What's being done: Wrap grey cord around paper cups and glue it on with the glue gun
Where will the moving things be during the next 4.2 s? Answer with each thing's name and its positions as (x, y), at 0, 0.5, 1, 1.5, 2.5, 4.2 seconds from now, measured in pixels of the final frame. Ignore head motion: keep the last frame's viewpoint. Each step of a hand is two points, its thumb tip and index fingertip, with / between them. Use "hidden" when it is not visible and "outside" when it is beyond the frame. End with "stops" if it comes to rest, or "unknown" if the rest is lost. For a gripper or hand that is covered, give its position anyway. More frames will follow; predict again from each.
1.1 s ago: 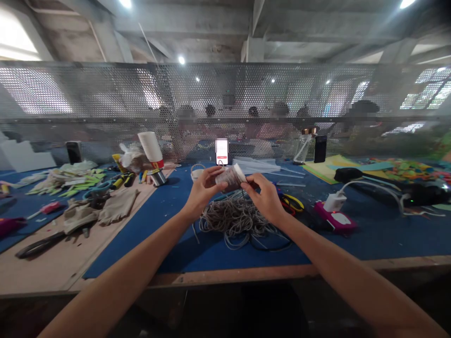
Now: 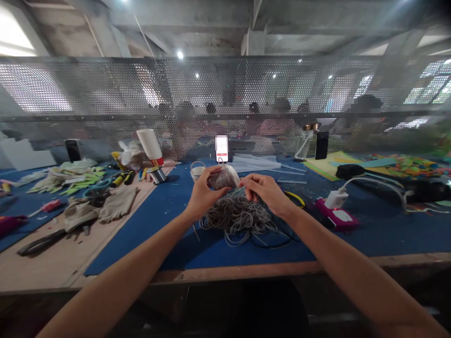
cord-wrapped paper cup: (225, 178) (231, 189) (233, 186) (227, 180) (224, 177) hidden
blue hot glue gun: (280, 189) (280, 189) (280, 189) (272, 187) (259, 154) (247, 178)
left hand: (232, 189)/(224, 169) (237, 198)/(235, 177) (233, 193)/(232, 176) (227, 182)/(227, 174) (226, 183)/(219, 170) unknown
right hand: (241, 180)/(240, 188) (264, 160)/(251, 160) (266, 166)/(267, 163) (277, 181)/(281, 185) (261, 165)/(262, 168) (241, 184)/(246, 184)

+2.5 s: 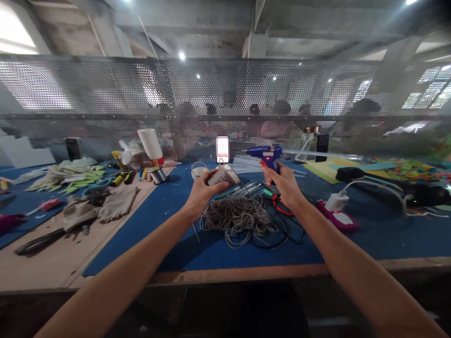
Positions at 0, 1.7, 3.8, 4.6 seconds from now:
blue hot glue gun: (266, 156) (251, 180) stops
right hand: (263, 167)/(263, 170) (243, 185)/(247, 185) stops

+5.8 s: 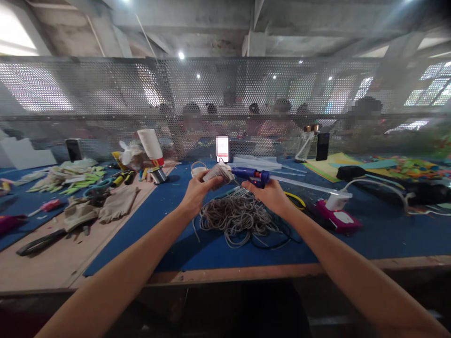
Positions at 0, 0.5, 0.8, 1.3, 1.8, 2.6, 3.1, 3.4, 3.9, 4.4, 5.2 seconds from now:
cord-wrapped paper cup: (219, 176) (223, 177) stops
blue hot glue gun: (253, 177) (264, 167) (270, 174) (274, 179) (272, 186) (280, 189) stops
left hand: (223, 177)/(218, 172) (225, 180)/(224, 174) (226, 180)/(223, 175) (228, 181)/(224, 175) (231, 184)/(225, 174) (230, 187)/(223, 167) (228, 184)/(220, 168) stops
right hand: (243, 183)/(245, 183) (260, 166)/(260, 176) (263, 174)/(266, 183) (269, 180)/(275, 189) (271, 182)/(280, 187) (241, 184)/(244, 190) (241, 187)/(240, 190) stops

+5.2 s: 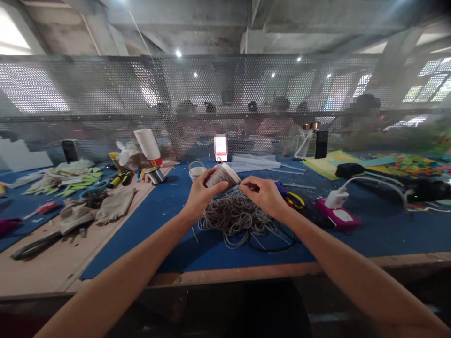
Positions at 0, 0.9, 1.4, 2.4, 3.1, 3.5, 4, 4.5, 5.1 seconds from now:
left hand: (228, 182)/(220, 169) (229, 183)/(225, 172) (227, 182)/(225, 172) (225, 180)/(229, 179) (224, 178)/(227, 179) (225, 180)/(231, 177) (231, 184)/(229, 177) stops
right hand: (241, 187)/(241, 191) (240, 187)/(240, 191) (239, 185)/(243, 177) (239, 188)/(238, 187) (240, 188)/(238, 186) (241, 185)/(242, 185) (240, 186)/(241, 186) stops

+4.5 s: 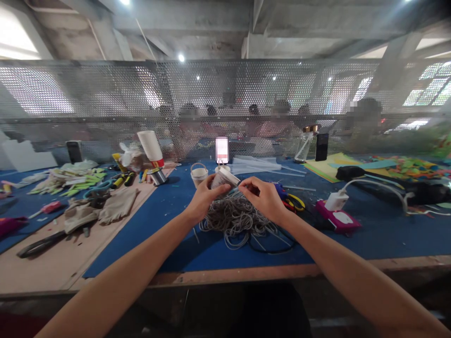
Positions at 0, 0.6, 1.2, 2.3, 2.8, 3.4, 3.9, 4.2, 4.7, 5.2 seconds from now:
cord-wrapped paper cup: (224, 181) (224, 181) (221, 180) (223, 180) (223, 179) (222, 179) (223, 179) (220, 179) (216, 177) (215, 176)
blue hot glue gun: (279, 190) (279, 190) (279, 190) (273, 187) (272, 170) (263, 161) (264, 165) (249, 179) (246, 182) (245, 182)
left hand: (231, 185)/(225, 176) (232, 185)/(228, 176) (227, 182)/(223, 174) (227, 184)/(224, 173) (227, 184)/(225, 173) (226, 182)/(225, 174) (226, 183)/(225, 174) (225, 181)/(222, 174) (223, 180)/(217, 172) (223, 181)/(216, 172)
right hand: (240, 189)/(240, 189) (242, 188)/(241, 190) (235, 200)/(234, 205) (277, 185)/(288, 184) (272, 173)/(278, 182) (261, 169)/(266, 168) (256, 172)/(256, 172) (243, 186)/(246, 185) (241, 189)/(248, 190) (241, 189)/(247, 189)

